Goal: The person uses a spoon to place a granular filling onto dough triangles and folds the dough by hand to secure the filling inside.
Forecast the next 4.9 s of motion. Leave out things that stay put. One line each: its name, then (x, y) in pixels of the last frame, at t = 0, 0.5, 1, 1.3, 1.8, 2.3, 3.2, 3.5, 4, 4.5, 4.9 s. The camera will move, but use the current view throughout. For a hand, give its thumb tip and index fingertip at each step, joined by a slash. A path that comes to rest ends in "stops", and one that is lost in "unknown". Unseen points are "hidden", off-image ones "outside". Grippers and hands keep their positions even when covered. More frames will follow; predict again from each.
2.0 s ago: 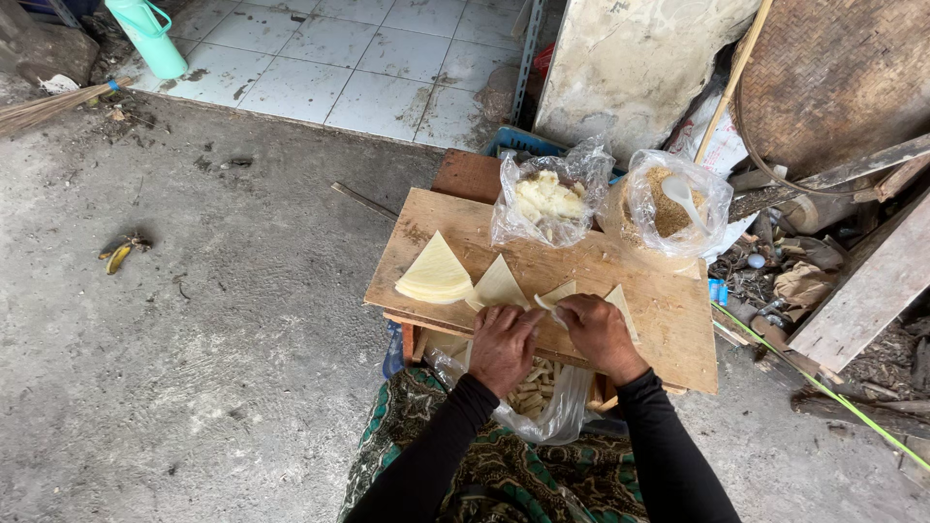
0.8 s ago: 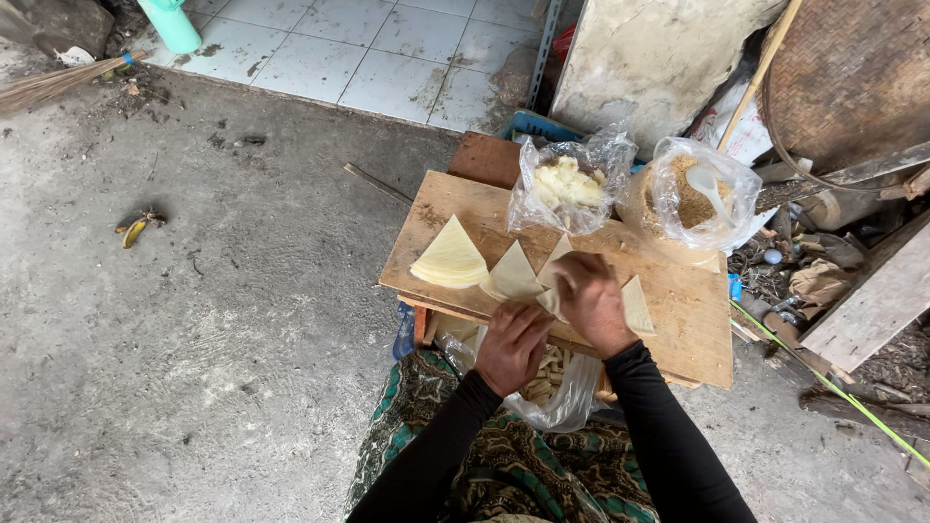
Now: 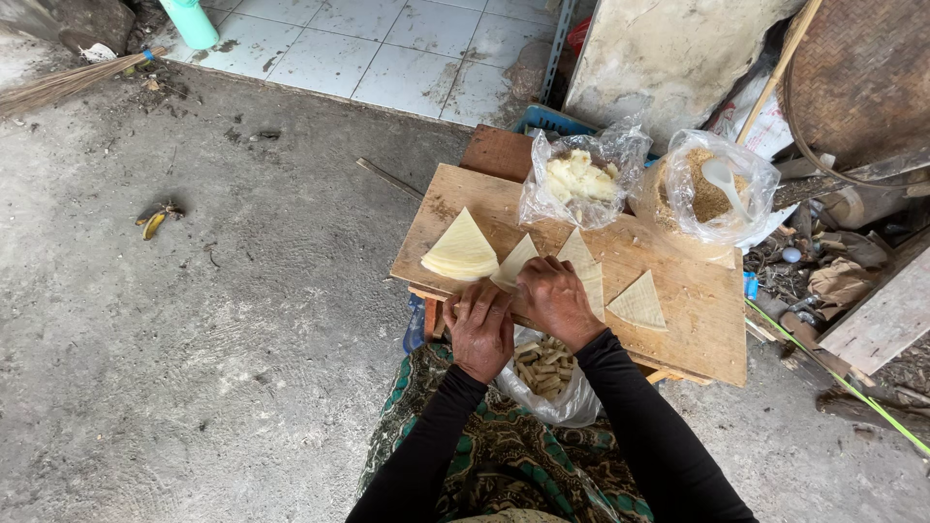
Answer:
thin dough triangle: (591, 288) (591, 288) (591, 288) (591, 288) (591, 288) (591, 288) (562, 288) (568, 288) (578, 292) stops
thin dough triangle: (514, 267) (515, 277) (685, 256) (664, 324) (658, 329) (669, 326) stops
left hand: (506, 312)/(507, 293) (517, 315)/(510, 290) (514, 312)/(503, 287) (532, 309)/(521, 288) (550, 309)/(547, 286) (551, 310)/(551, 288) (546, 315)/(544, 295) (550, 319)/(550, 297) (553, 324)/(537, 292) (630, 436)/(624, 432) (585, 393)/(583, 416)
right hand: (523, 283)/(526, 285) (531, 267)/(532, 273) (703, 273)/(703, 268) (675, 346)/(676, 341) (662, 334)/(650, 318) (691, 305)/(679, 289) (575, 315)/(571, 305) (580, 323)/(578, 314) (620, 309)/(615, 294) (611, 316)/(592, 301) (611, 316)/(599, 304)

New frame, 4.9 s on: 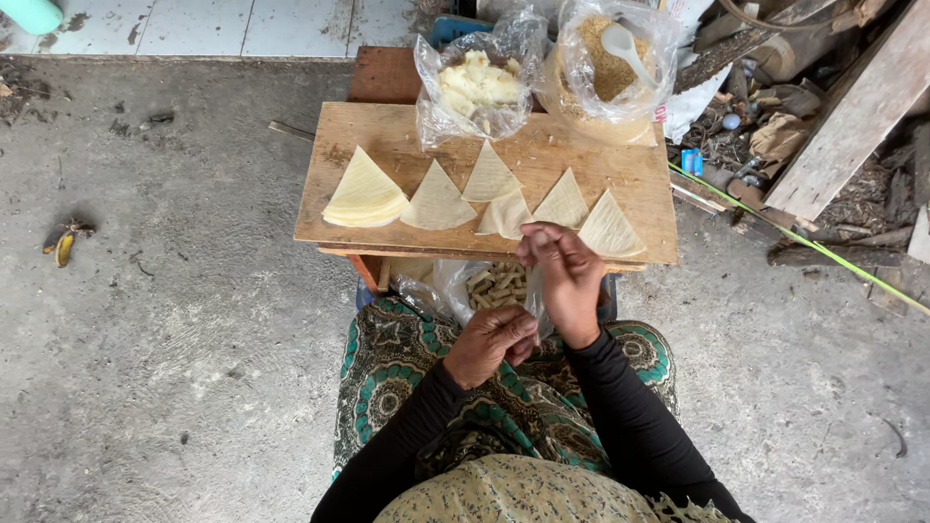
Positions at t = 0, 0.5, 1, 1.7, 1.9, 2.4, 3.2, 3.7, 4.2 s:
white plastic spoon: (623, 46) (623, 46) (623, 46) (623, 46) (623, 46) (615, 62) (613, 105) (612, 85) (610, 62)
left hand: (530, 319)/(533, 342) (508, 314)/(515, 333) (632, 379)/(589, 389) (351, 443)/(335, 462) (377, 444)/(365, 462) (355, 412)/(342, 410) (400, 351)/(368, 349) (397, 330)/(377, 314) (400, 330)/(387, 314)
right hand: (539, 236)/(525, 227) (528, 237)/(525, 225) (422, 324)/(425, 318) (587, 227)/(586, 230) (649, 177)/(642, 181) (632, 90)/(644, 88) (635, 98)/(648, 97) (652, 78)/(645, 79) (641, 80)/(635, 83)

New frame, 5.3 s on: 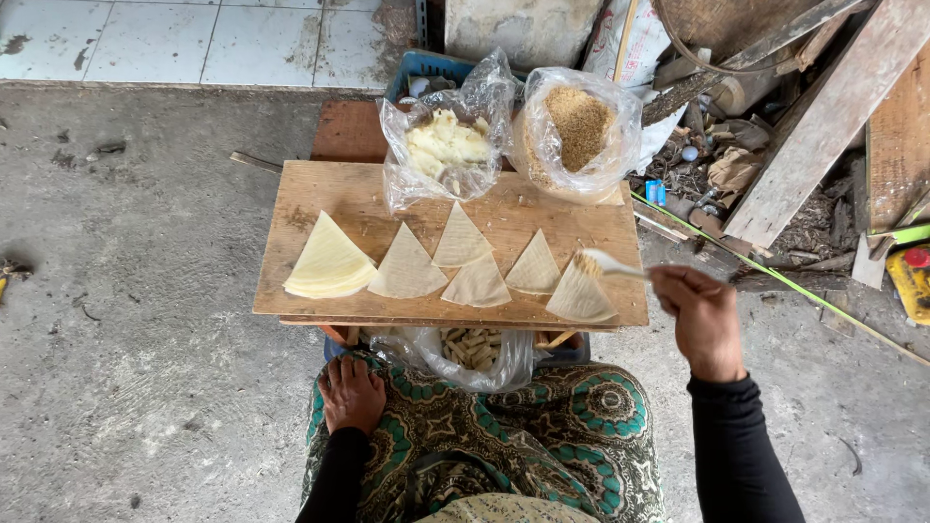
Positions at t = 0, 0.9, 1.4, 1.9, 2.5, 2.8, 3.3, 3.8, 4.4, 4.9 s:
white plastic spoon: (610, 266) (607, 291) (554, 271) (555, 272) (594, 203) (577, 149) (597, 141) (492, 284) (490, 286) (456, 255)
right hand: (666, 279)/(654, 274) (653, 305)/(649, 293) (601, 283)/(596, 271) (610, 284)/(605, 273) (674, 222)/(656, 220) (626, 138)/(617, 144) (662, 151)/(650, 147) (556, 282)/(547, 273) (558, 282)/(552, 271) (527, 254)/(514, 242)

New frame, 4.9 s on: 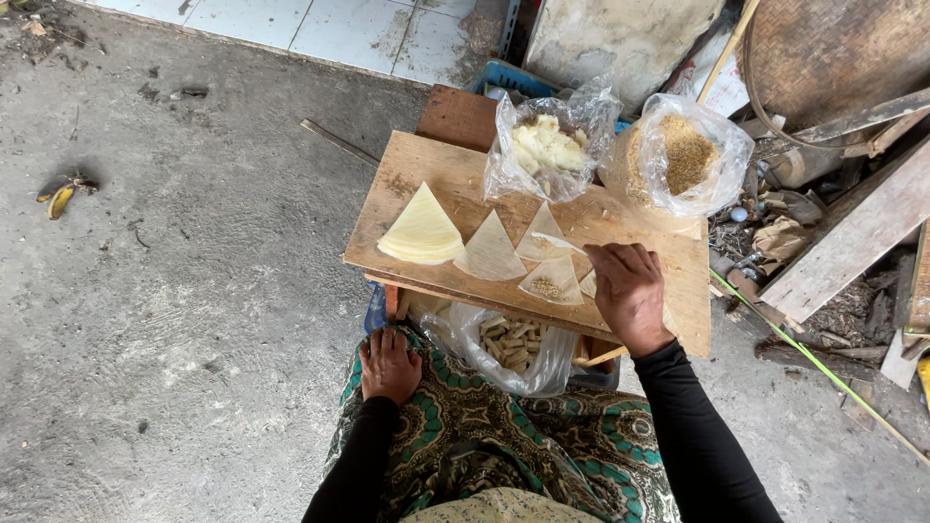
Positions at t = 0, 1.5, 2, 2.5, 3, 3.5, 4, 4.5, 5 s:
white plastic spoon: (559, 243) (624, 238) (586, 245) (588, 247) (521, 257) (516, 258) (674, 164) stops
right hand: (601, 261)/(592, 247) (674, 257)/(657, 257) (622, 263)/(618, 252) (623, 264)/(618, 254) (559, 269)/(555, 260) (554, 271)/(551, 262) (735, 204)/(716, 223) (685, 182)/(702, 169) (563, 183)/(535, 160)

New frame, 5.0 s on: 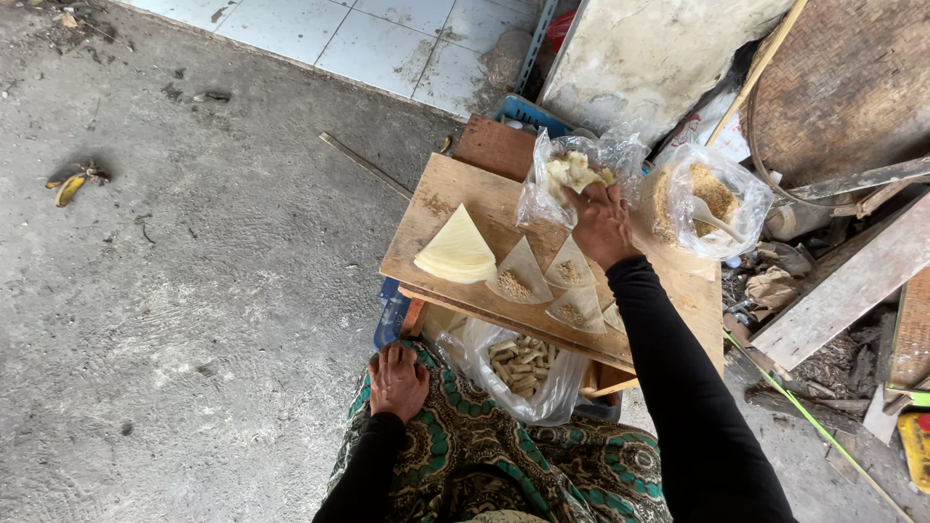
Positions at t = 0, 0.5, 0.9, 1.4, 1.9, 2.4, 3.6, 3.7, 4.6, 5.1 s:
right hand: (587, 215)/(563, 191) (614, 250)/(587, 241) (678, 300)/(650, 278) (653, 301)/(639, 270) (638, 291)/(634, 268) (710, 306)/(684, 289) (688, 313)/(666, 290) (649, 299)/(628, 274) (603, 255)/(587, 241) (606, 251)/(578, 235)

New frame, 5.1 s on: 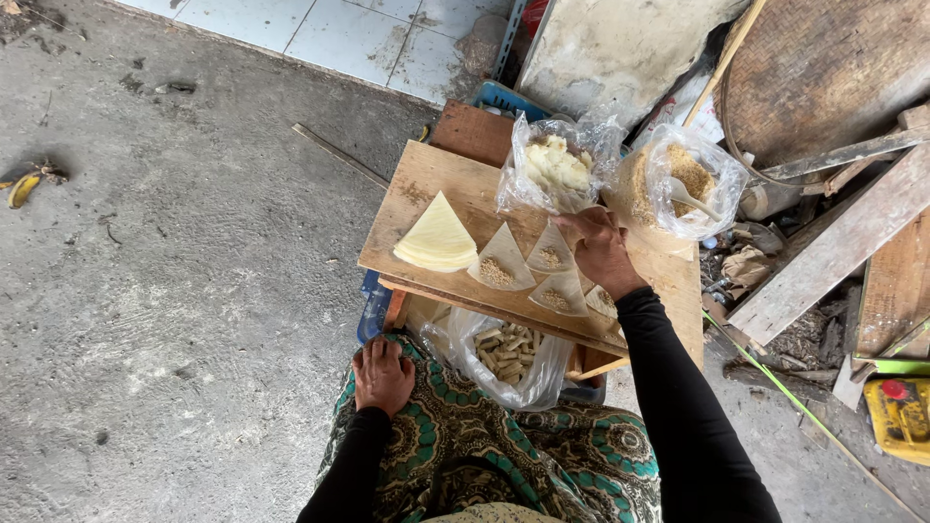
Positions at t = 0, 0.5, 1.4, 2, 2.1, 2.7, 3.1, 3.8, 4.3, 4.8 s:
right hand: (585, 239)/(557, 224) (546, 242)/(513, 230) (545, 249)/(516, 238) (567, 239)/(534, 233) (579, 242)/(545, 231) (605, 283)/(582, 276) (588, 300)/(588, 287) (584, 269)/(581, 259) (587, 273)/(584, 266) (591, 283)/(590, 280)

